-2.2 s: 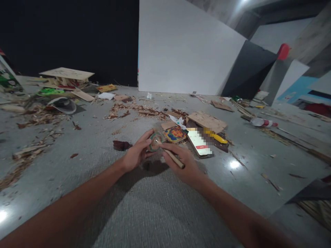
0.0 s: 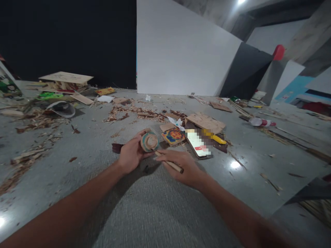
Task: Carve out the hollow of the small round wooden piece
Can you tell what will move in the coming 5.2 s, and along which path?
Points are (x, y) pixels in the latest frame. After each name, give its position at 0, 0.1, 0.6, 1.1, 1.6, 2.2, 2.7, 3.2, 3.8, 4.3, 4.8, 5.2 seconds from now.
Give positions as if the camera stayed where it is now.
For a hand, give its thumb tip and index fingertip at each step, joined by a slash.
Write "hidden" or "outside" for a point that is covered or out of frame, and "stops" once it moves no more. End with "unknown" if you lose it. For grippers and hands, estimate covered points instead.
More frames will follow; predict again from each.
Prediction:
wooden-handled carving chisel: (170, 163) (172, 161) (168, 163) (175, 158) (174, 156) (175, 156) (172, 163) (169, 161) (176, 156) (172, 156) (173, 155) (173, 160)
right hand: (166, 164)/(155, 161) (166, 162)/(156, 160) (165, 165)/(153, 163) (174, 160)/(160, 159) (171, 157)/(161, 153) (173, 158)/(161, 155) (164, 161)/(157, 160) (162, 160)/(155, 158) (173, 159)/(160, 155) (172, 158)/(158, 155) (173, 158)/(159, 155) (165, 159)/(158, 157)

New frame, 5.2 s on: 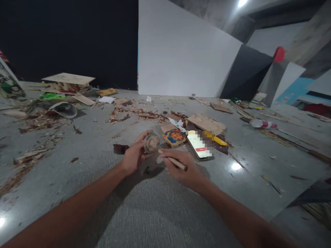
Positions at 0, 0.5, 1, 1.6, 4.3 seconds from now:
small round wooden piece with teal rim: (152, 143) (154, 144) (152, 143) (140, 106) (146, 143)
wooden-handled carving chisel: (174, 161) (170, 159) (182, 150) (152, 99) hidden
left hand: (148, 139)/(152, 132) (151, 142)/(156, 133) (150, 139)/(150, 131) (223, 215)/(224, 218) (143, 139)/(143, 134)
right hand: (166, 160)/(159, 158) (164, 157)/(158, 154) (168, 148)/(164, 146) (141, 99)/(145, 98) unknown

